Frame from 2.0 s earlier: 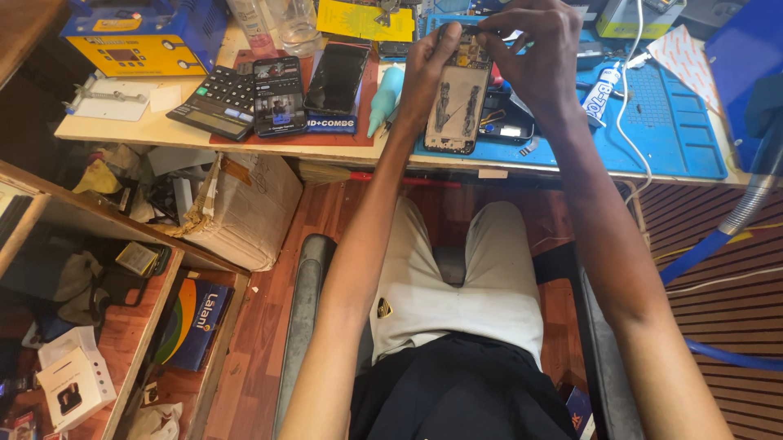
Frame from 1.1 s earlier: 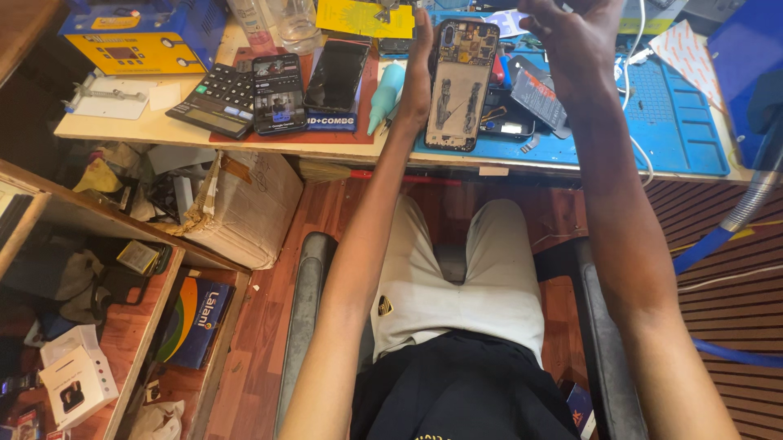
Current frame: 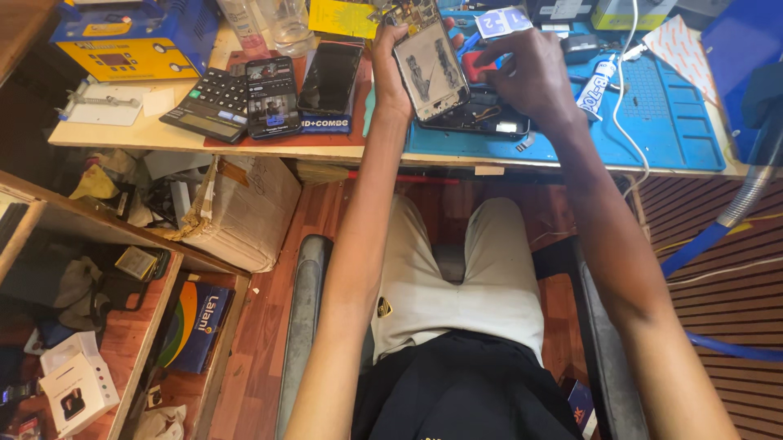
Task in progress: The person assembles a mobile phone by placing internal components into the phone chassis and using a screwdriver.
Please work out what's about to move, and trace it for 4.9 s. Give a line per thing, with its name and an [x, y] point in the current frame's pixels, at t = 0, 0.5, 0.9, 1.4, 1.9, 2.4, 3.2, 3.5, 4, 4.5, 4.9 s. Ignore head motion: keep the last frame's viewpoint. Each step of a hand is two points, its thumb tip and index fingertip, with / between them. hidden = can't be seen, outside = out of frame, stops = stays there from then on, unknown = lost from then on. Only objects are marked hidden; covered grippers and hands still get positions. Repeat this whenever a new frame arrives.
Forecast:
opened phone chassis: [428, 61] [428, 61] [431, 60] [457, 87] stops
small component with orange flex cable: [486, 115] [478, 109] [498, 101] [476, 42] [473, 56] stops
left hand: [401, 30]/[440, 14] [405, 28]/[432, 9] [409, 24]/[416, 1] [445, 31]/[475, 22] [466, 55]/[473, 23] [468, 49]/[475, 19] [463, 47]/[466, 19] [466, 47]/[468, 18] [465, 48]/[465, 14] [467, 51]/[464, 14] [459, 48]/[459, 13]
right hand: [485, 74]/[481, 62] [483, 111]/[474, 105] [505, 83]/[499, 74] [486, 22]/[485, 15] [479, 36]/[478, 31] [482, 43]/[494, 12] [479, 48]/[484, 19] stops

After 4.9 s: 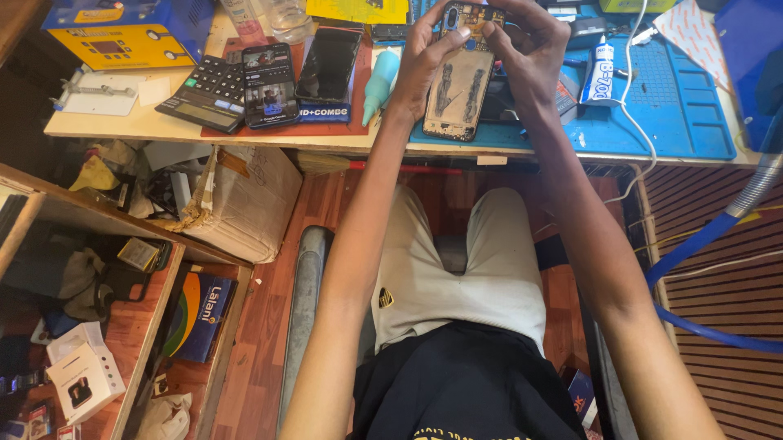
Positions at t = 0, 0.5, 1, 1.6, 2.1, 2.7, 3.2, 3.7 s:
opened phone chassis: [462, 73] [461, 74] [461, 76] [456, 77] [434, 63] [425, 53] [419, 54] [454, 74]
small black phone component: hidden hidden hidden hidden hidden hidden [491, 59] [483, 38]
left hand: [463, 34]/outside [463, 29]/outside [465, 22]/[468, 9] [462, 16]/[465, 24] [435, 14]/[448, 11] outside outside/[429, 6] [428, 3]/[479, 22]
right hand: [484, 28]/[489, 4] [483, 28]/[487, 5] [482, 30]/[490, 13] [480, 25]/[489, 16] [492, 10]/[487, 9] [464, 100]/[458, 81] [495, 70]/[492, 55] [495, 48]/[496, 32]

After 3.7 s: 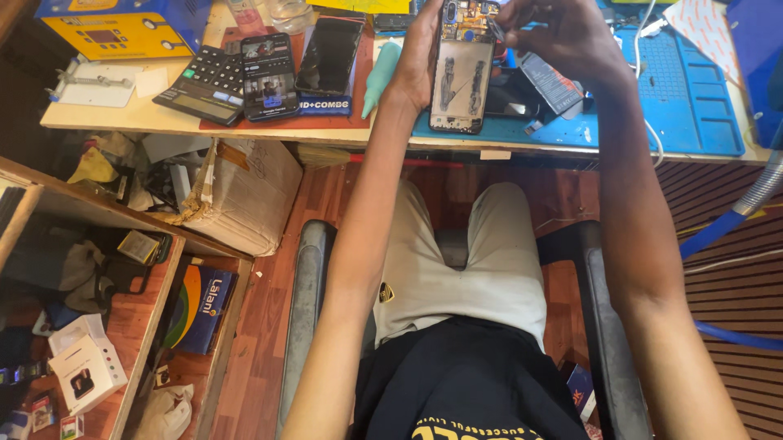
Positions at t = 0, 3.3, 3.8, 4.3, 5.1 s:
left hand: outside/[492, 12] [446, 0]/[499, 27] outside/[501, 21] outside [478, 7]/[500, 9]

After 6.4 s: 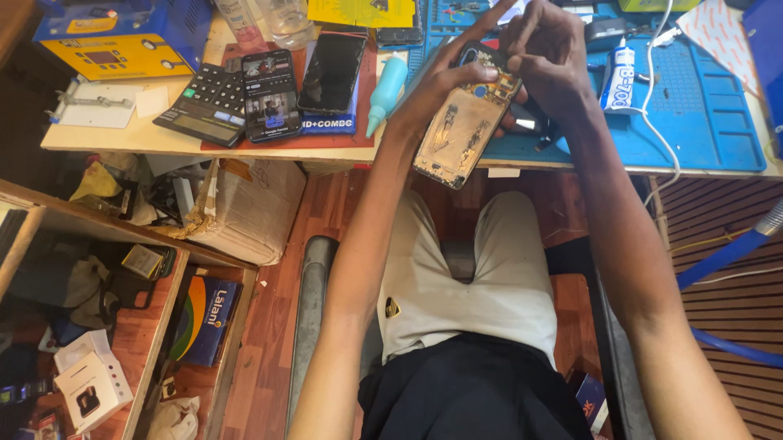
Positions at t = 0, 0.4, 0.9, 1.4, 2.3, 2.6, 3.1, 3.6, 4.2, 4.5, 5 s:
opened phone chassis: [466, 116] [469, 113] [483, 106] [497, 91] [500, 84] [493, 86] [490, 78] [487, 75] [496, 84] [459, 49] [436, 44]
small component with orange flex cable: [489, 86] [492, 82] [506, 79] [518, 58] [514, 57] [513, 57] [508, 50] [503, 43] [510, 49] [467, 7] outside
left hand: [490, 79]/outside [473, 48]/[510, 0] [482, 64]/outside [491, 61]/outside [499, 55]/outside [493, 56]/outside [486, 44]/outside [480, 42]/outside [479, 48]/outside [442, 1]/outside outside
right hand: [509, 62]/[519, 53] [501, 55]/[516, 29] [502, 52]/[505, 33] [518, 28]/[520, 7] [524, 28]/[520, 14] [518, 34]/[511, 15] [512, 23]/[507, 13] [513, 20]/[506, 3] outside outside [497, 92]/[483, 83]

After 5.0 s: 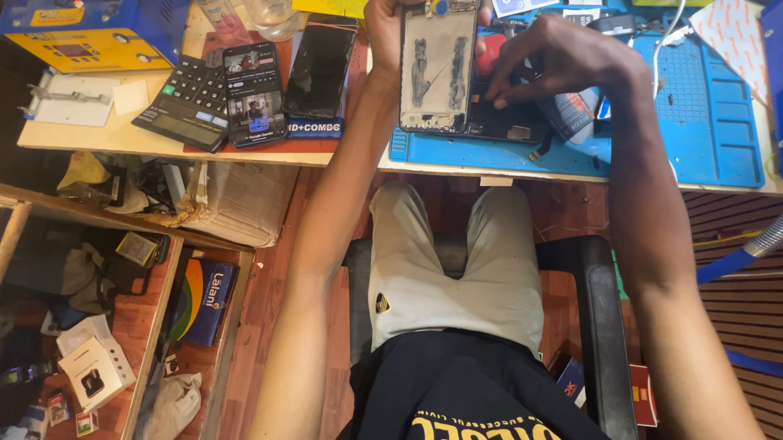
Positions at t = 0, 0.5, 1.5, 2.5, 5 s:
opened phone chassis: [438, 59] [448, 73] [460, 76] [466, 91] [454, 64]
small component with orange flex cable: [445, 6] [463, 22] [480, 31] [493, 54] [467, 18]
left hand: outside/[460, 4] [434, 13]/[493, 17] [454, 14]/[510, 22] [476, 34]/[515, 34] [440, 4]/outside
right hand: [501, 105]/[487, 95] [481, 119]/[492, 90] outside [517, 34]/[526, 16] unknown

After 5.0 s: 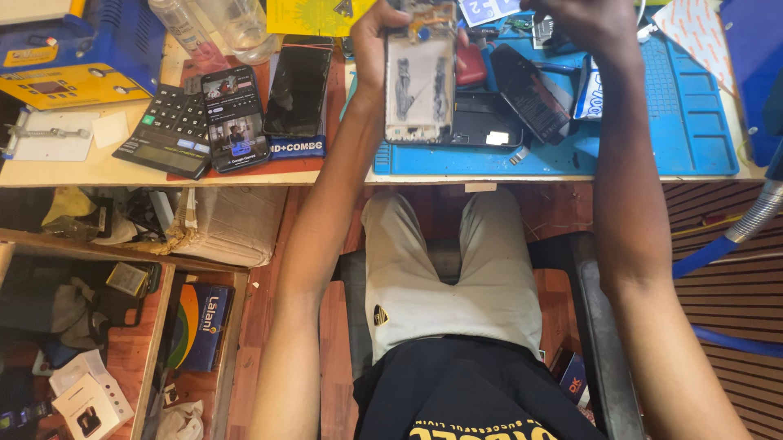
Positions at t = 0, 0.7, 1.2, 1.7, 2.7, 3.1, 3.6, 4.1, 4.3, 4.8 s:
opened phone chassis: [421, 71] [334, 76] [344, 84] [411, 91] [418, 100] [421, 108] stops
dark gray screwdriver: hidden [399, 83] [410, 38] [496, 4] [512, 8] [508, 13] [517, 11] [524, 6] stops
small component with orange flex cable: [429, 26] [341, 26] [353, 40] [439, 59] [440, 68] [445, 76] stops
left hand: [401, 14]/[453, 5] outside/[362, 16] [328, 23]/[383, 10] [417, 42]/[486, 40] [421, 50]/[457, 33] [431, 57]/[462, 40] stops

